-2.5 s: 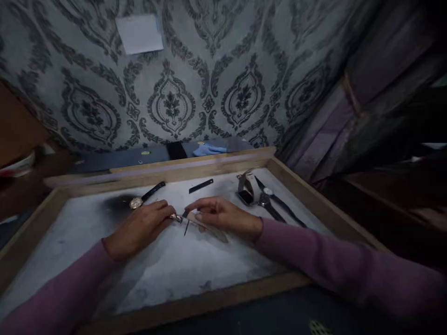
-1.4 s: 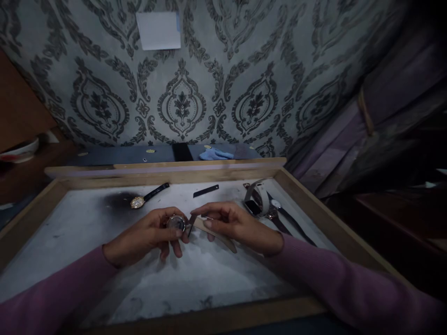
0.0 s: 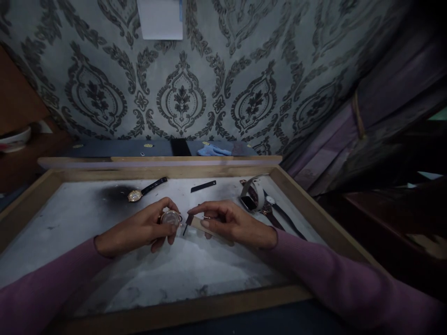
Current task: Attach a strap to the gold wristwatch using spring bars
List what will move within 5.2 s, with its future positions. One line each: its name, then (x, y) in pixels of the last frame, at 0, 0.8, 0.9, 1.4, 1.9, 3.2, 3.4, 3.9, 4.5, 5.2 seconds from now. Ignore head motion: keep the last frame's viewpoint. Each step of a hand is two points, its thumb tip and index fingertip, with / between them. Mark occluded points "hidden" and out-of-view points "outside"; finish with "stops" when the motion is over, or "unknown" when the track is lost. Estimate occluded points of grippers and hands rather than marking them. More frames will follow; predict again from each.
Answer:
gold watch case: (171, 220) (168, 218) (169, 220) (169, 221) (171, 223) (172, 228) (172, 229) (172, 229) (174, 228) (176, 222)
left hand: (183, 225)/(178, 221) (183, 218)/(179, 224) (182, 221)/(181, 228) (182, 229)/(183, 235) (184, 234)/(184, 237) (179, 241)/(182, 241) (179, 242)/(182, 241) (179, 243)/(181, 242) (186, 237)/(179, 241) (189, 233)/(185, 238)
right hand: (200, 222)/(186, 213) (201, 223)/(186, 213) (201, 223)/(186, 212) (199, 226)/(184, 217) (199, 229)/(184, 219) (200, 233)/(183, 222) (200, 233)/(183, 223) (200, 233)/(183, 223) (201, 232)/(183, 224) (202, 226)/(186, 217)

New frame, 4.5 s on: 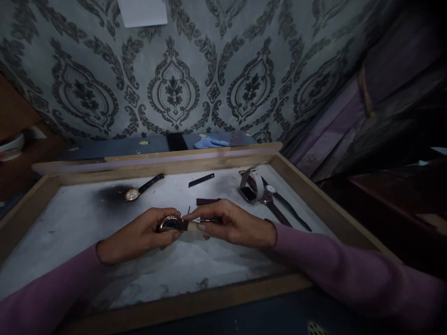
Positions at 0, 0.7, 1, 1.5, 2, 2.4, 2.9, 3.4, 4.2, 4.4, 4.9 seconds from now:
gold watch case: (170, 225) (172, 219) (171, 219) (170, 219) (170, 220) (171, 220) (172, 219) (171, 213) (168, 212) stops
brown leather strap with beige underside: (203, 229) (201, 224) (201, 224) (201, 224) (200, 224) (199, 223) (198, 224) (196, 220) (195, 224) (196, 224) (204, 228)
thin metal pin tool: (207, 221) (209, 216) (209, 215) (210, 214) (209, 215) (207, 216) hidden hidden (204, 216) (204, 217) (200, 205)
left hand: (182, 234)/(176, 238) (185, 229)/(181, 235) (184, 228)/(183, 234) (184, 228)/(183, 234) (184, 228)/(178, 236) (184, 227)/(177, 235) (184, 227)/(174, 238) (186, 218)/(177, 229) (187, 216)/(177, 227) stops
right hand: (197, 228)/(180, 221) (198, 222)/(182, 213) (198, 221)/(182, 213) (199, 220)/(183, 212) (199, 221)/(182, 213) (201, 221)/(183, 214) (197, 224)/(180, 217) (198, 221)/(180, 214) (194, 223)/(181, 211) (192, 223)/(183, 214) (202, 209)/(192, 204)

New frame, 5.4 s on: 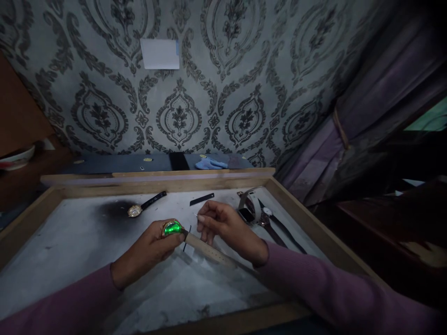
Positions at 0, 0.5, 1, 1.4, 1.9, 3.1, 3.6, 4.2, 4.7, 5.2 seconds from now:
brown leather strap with beige underside: (208, 251) (207, 247) (205, 245) (204, 244) (195, 239) stops
thin metal pin tool: (201, 216) (197, 219) (198, 221) (197, 221) (193, 226) (191, 228) stops
right hand: (195, 216)/(200, 217) (198, 218)/(196, 222) (197, 218)/(200, 226) (195, 219)/(197, 227) (192, 225)/(197, 239) (190, 227)/(194, 241) (190, 229)/(193, 245) (193, 232)/(196, 246) (193, 232)/(195, 245) (194, 230)/(195, 242)

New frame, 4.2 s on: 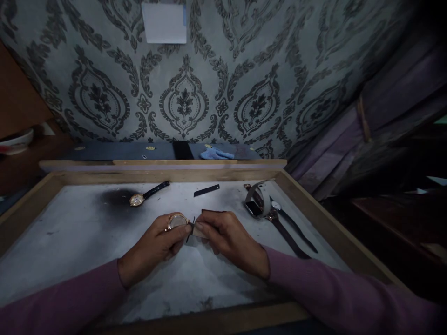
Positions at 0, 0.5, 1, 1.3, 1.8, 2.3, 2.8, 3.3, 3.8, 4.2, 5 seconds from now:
left hand: (195, 226)/(180, 242) (195, 225)/(180, 243) (193, 220)/(183, 237) (192, 218)/(181, 236) (193, 217)/(180, 236) (191, 215)/(183, 232) (192, 215)/(182, 232) (190, 216)/(187, 227) (190, 216)/(186, 226) (191, 215)/(187, 226) (191, 214)/(188, 223)
right hand: (197, 224)/(200, 239) (198, 224)/(200, 238) (198, 223)/(199, 235) (199, 221)/(200, 234) (198, 222)/(199, 235) (198, 221)/(200, 234) (197, 222)/(198, 234) (197, 222)/(196, 232) (196, 221)/(192, 229) (196, 220)/(201, 235) (196, 220)/(202, 235)

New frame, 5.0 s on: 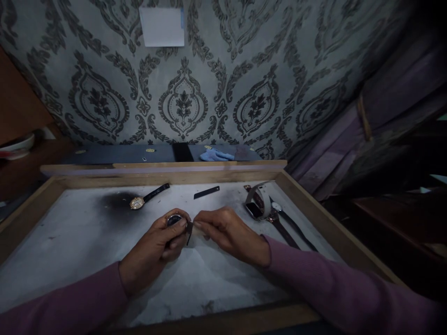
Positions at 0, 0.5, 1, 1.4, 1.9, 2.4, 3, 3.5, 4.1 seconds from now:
right hand: (195, 223)/(202, 238) (195, 225)/(199, 239) (196, 224)/(198, 237) (195, 223)/(196, 237) (196, 222)/(194, 234) (195, 221)/(196, 235) (195, 222)/(199, 237) (195, 222)/(198, 238) (196, 224)/(202, 241)

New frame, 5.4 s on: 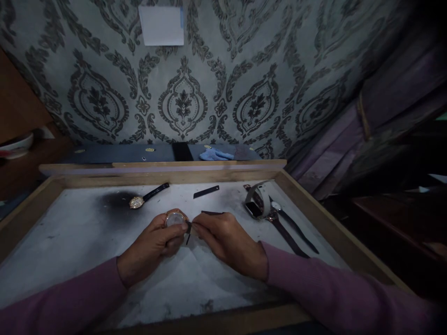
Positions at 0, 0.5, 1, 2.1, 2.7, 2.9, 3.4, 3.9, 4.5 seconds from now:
gold watch case: (175, 220) (176, 219) (175, 219) (173, 217) (173, 216) (173, 215) (173, 216) (173, 205) (173, 203)
brown leather strap with beige underside: (195, 230) (194, 229) (194, 228) (195, 226) (195, 225) (194, 224) (196, 225) (192, 220) (156, 255)
left hand: (192, 223)/(182, 229) (191, 223)/(183, 228) (191, 222)/(183, 227) (188, 220)/(182, 224) (189, 220)/(184, 225) (189, 220)/(183, 225) (185, 220)/(182, 225) (184, 208)/(174, 215) (183, 202)/(176, 209)
right hand: (195, 226)/(193, 234) (199, 228)/(201, 243) (202, 228)/(198, 237) (196, 224)/(198, 228) (196, 220)/(201, 226) (196, 220)/(201, 225) (196, 221)/(200, 224) (193, 221)/(199, 222) (198, 214)/(202, 220)

